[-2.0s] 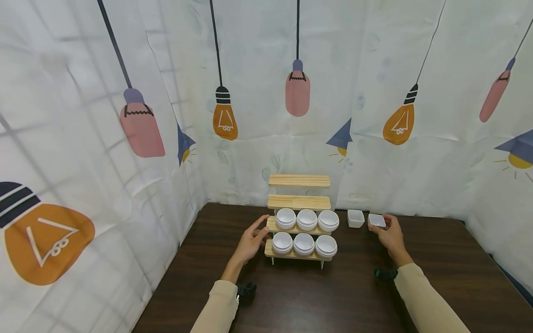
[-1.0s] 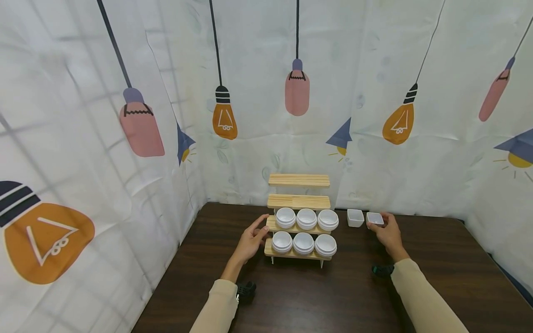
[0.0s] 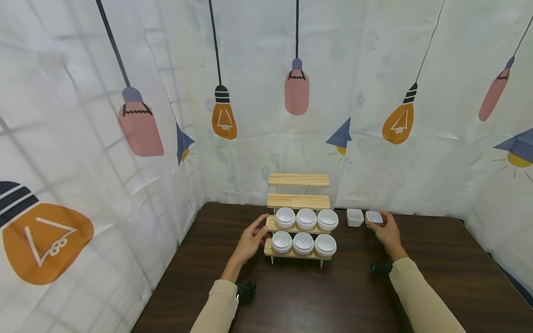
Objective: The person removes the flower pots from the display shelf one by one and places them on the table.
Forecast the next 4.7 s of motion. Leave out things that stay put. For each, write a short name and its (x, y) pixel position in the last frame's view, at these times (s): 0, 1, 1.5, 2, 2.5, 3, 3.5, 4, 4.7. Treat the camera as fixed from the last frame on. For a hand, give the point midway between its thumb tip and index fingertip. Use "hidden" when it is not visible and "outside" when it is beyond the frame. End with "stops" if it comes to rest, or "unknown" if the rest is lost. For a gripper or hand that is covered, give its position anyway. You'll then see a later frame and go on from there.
right hand: (370, 219) (371, 220) (372, 223) (376, 227) (379, 230) (378, 235) (364, 230) (343, 224) (324, 218)

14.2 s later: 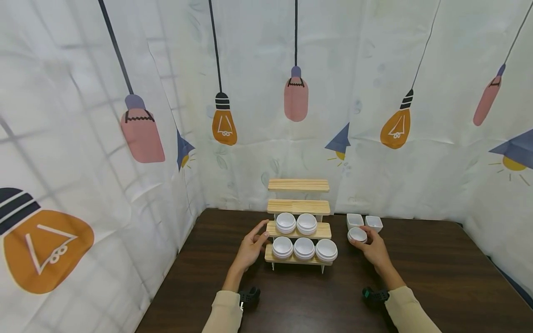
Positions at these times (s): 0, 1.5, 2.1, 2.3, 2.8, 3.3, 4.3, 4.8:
right hand: (350, 236) (351, 235) (351, 235) (352, 235) (356, 231) (338, 218) (315, 220) (305, 222)

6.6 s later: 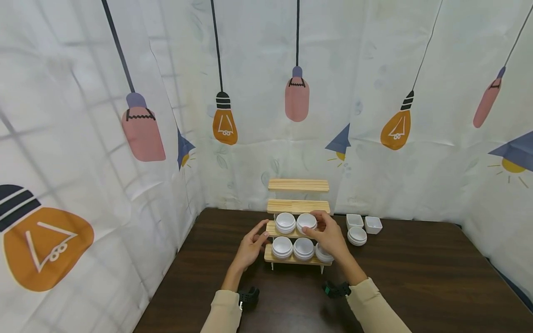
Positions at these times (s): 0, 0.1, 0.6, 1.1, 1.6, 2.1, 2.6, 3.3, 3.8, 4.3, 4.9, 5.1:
round white pot: (306, 224) (307, 224) (313, 223) (319, 222) (325, 223) (333, 225) (341, 226) (349, 230) (352, 232) (355, 233) (359, 235) (361, 235)
right hand: (299, 222) (300, 222) (305, 221) (312, 221) (318, 222) (326, 224) (334, 225) (343, 228) (346, 231) (350, 231) (354, 234) (355, 234)

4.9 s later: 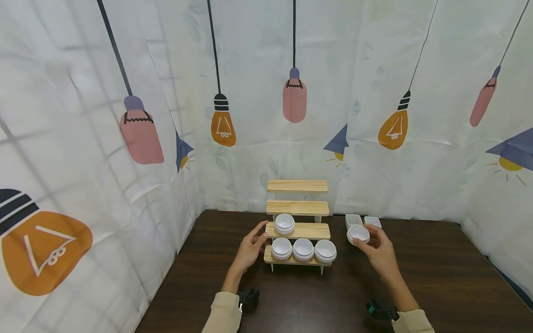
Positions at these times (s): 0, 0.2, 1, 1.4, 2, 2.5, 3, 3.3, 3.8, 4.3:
round white pot: (358, 235) (360, 235) (366, 239) (368, 240) (372, 242) (376, 243) (377, 244) (378, 243) stops
right hand: (353, 234) (354, 234) (360, 237) (363, 239) (367, 241) (372, 243) (374, 244) (375, 242) stops

